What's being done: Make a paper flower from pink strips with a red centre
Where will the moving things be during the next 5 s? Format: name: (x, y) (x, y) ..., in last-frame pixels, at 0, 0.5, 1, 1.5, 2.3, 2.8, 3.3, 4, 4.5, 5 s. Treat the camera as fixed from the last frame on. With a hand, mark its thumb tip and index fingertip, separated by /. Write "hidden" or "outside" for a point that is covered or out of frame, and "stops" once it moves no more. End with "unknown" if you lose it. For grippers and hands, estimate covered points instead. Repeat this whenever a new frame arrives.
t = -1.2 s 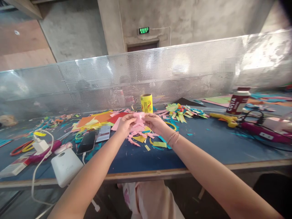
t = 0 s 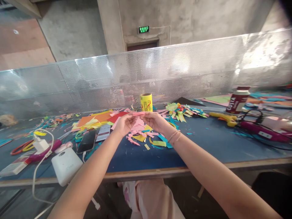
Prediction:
left hand: (133, 116)/(134, 113) (134, 114)/(135, 113) (136, 115)/(135, 115) (137, 116)/(137, 116) (139, 116)/(138, 117) (138, 116)/(137, 116) (139, 115)/(139, 116) (140, 116)/(140, 116) (140, 117)/(140, 117) (140, 118)/(141, 118)

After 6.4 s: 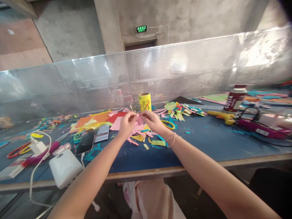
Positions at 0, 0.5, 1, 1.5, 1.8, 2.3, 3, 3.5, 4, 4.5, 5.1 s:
left hand: (138, 116)/(138, 117) (139, 116)/(139, 116) (139, 117)/(139, 116) (136, 115)/(137, 115) (137, 117)/(138, 115) (137, 117)/(139, 115) (138, 116)/(138, 115) (138, 116)/(138, 116) (138, 117)/(138, 117) (136, 115)/(134, 114) (134, 112)/(132, 112)

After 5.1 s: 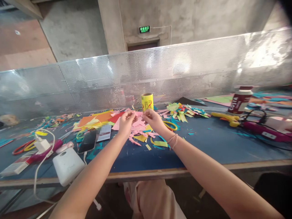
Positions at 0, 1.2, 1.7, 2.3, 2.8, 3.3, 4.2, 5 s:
left hand: (137, 113)/(135, 112) (140, 116)/(139, 115) (141, 117)/(140, 115) (141, 117)/(140, 115) (142, 118)/(141, 115) (141, 116)/(139, 116) (137, 114)/(133, 114) (140, 116)/(138, 116)
right hand: (142, 117)/(144, 116) (139, 118)/(141, 121) (142, 115)/(141, 120) (141, 116)/(142, 119) (141, 116)/(143, 119) (141, 118)/(143, 116) (142, 116)/(144, 113) (146, 112)/(145, 114)

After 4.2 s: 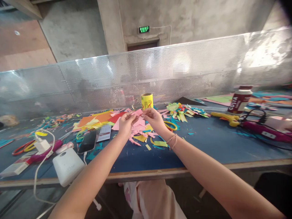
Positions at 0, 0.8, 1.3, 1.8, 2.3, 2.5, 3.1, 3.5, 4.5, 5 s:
left hand: (137, 114)/(133, 114) (140, 116)/(138, 116) (140, 117)/(139, 117) (140, 118)/(140, 117) (139, 118)/(140, 117) (139, 118)/(140, 116) (140, 117)/(140, 116) (137, 115)/(136, 115) (140, 117)/(140, 115) (141, 118)/(142, 117)

